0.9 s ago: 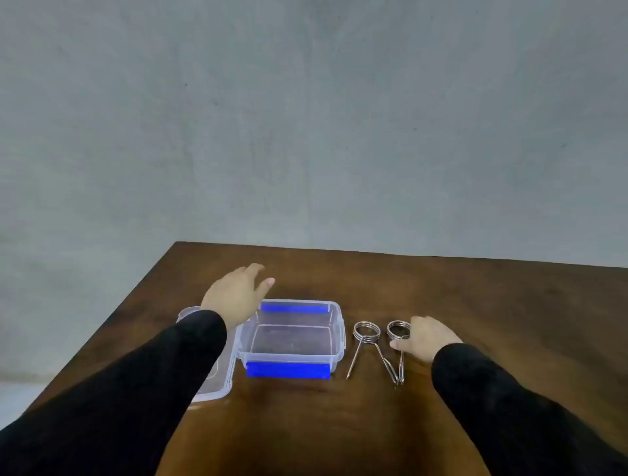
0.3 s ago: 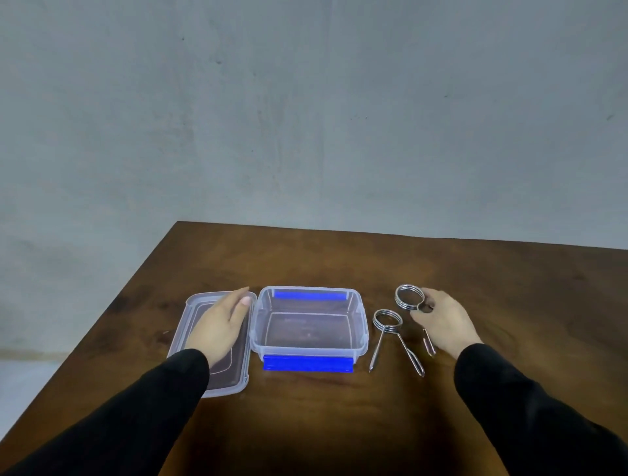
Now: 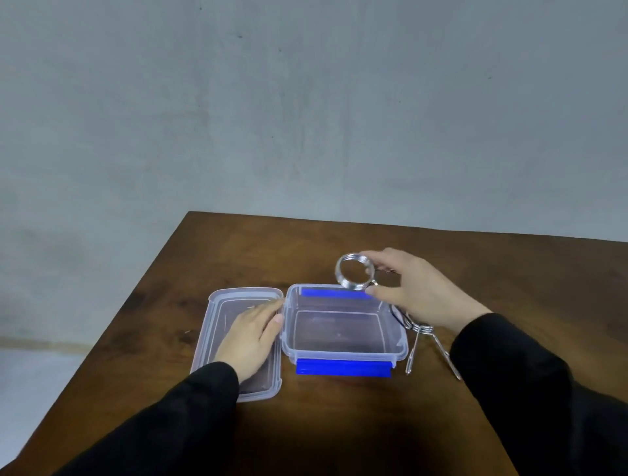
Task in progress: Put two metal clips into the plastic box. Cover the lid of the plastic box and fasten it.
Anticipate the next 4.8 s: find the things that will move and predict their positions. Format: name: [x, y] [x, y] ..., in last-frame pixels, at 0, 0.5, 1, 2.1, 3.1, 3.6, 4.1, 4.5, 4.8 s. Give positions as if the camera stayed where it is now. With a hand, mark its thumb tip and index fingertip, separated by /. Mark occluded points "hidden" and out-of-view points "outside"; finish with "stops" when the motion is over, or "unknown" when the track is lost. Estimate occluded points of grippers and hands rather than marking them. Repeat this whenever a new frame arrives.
metal spring clip: [373, 285] [325, 331] stops
metal spring clip: [426, 342] [426, 342] [426, 342] [430, 324] [322, 329] stops
clear plastic lid: [238, 343] [238, 343] [238, 343] [238, 343] [238, 343] [238, 343] [240, 341] [238, 322] [240, 269]
left hand: [278, 312]/[283, 299] [283, 310]/[286, 292] [283, 309]/[288, 295] [282, 309]/[289, 296] [281, 310]/[287, 297] [281, 310]/[285, 298] [267, 391]/[252, 382] [256, 370]/[247, 377] [226, 289]/[220, 294]
right hand: [367, 288]/[356, 259] [323, 334]/[308, 311] [340, 296]/[334, 288] [424, 330]/[430, 315] [331, 334]/[313, 310] [322, 333]/[316, 302] [383, 303]/[385, 292] [389, 301]/[378, 295] [389, 296]/[397, 279]

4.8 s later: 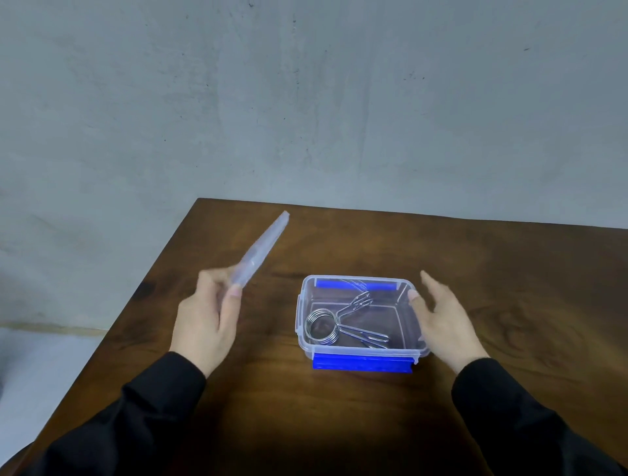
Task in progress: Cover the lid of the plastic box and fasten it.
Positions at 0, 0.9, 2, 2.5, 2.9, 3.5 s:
clear plastic lid: [252, 258] [363, 306] stops
left hand: [239, 280]/[233, 285] [315, 282]/[313, 279] [332, 272]/[328, 268] [332, 271]/[332, 271] [327, 385]/[329, 334] [327, 351]/[320, 333]
right hand: [410, 289]/[417, 270] [414, 296]/[412, 297] [389, 275]/[389, 278] [390, 277]/[391, 274] [393, 387]/[391, 336] [405, 356]/[394, 337]

